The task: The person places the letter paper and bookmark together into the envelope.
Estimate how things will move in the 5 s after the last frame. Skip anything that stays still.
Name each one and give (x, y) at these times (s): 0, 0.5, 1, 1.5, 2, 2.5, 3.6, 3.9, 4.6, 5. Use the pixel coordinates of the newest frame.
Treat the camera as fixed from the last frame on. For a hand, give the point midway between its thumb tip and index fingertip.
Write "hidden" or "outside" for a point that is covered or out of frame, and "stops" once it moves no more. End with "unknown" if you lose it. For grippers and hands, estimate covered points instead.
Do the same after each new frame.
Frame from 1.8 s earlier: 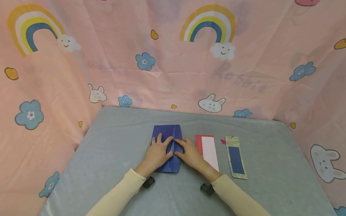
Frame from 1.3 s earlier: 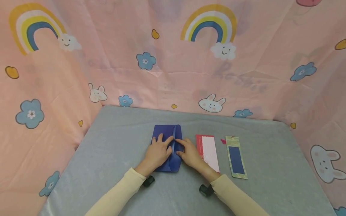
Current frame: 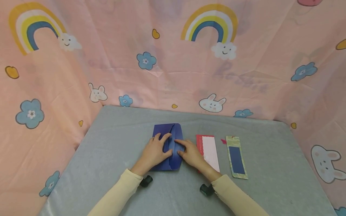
right hand: (181, 145) (180, 144) (181, 144) (182, 144) (187, 142) (196, 139) (217, 143) (218, 145) (216, 148) (215, 148)

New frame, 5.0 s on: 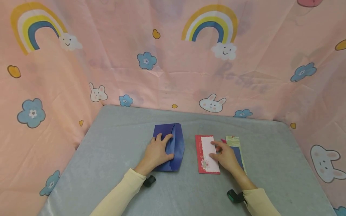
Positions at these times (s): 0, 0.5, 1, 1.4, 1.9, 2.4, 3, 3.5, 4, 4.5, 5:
red and white letter paper: (208, 154) (207, 154) (207, 153) (207, 152) (206, 150) (204, 148) (198, 147) (191, 146) (187, 147) stops
right hand: (215, 148) (215, 148) (215, 145) (215, 144) (215, 142) (213, 140) (207, 139) (200, 139) (196, 139) (193, 140) (193, 140)

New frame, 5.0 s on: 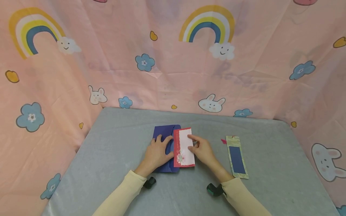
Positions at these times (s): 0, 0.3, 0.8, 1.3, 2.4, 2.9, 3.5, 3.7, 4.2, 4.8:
red and white letter paper: (184, 148) (183, 147) (179, 145) (178, 145) (176, 145) stops
right hand: (192, 141) (192, 141) (189, 140) (187, 139) (185, 138) stops

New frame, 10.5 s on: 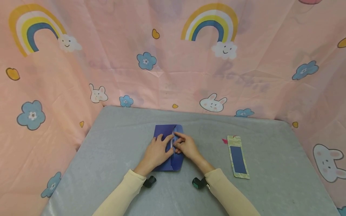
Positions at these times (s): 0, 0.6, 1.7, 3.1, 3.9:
right hand: (179, 138) (185, 135) (203, 137) (237, 146) (239, 147)

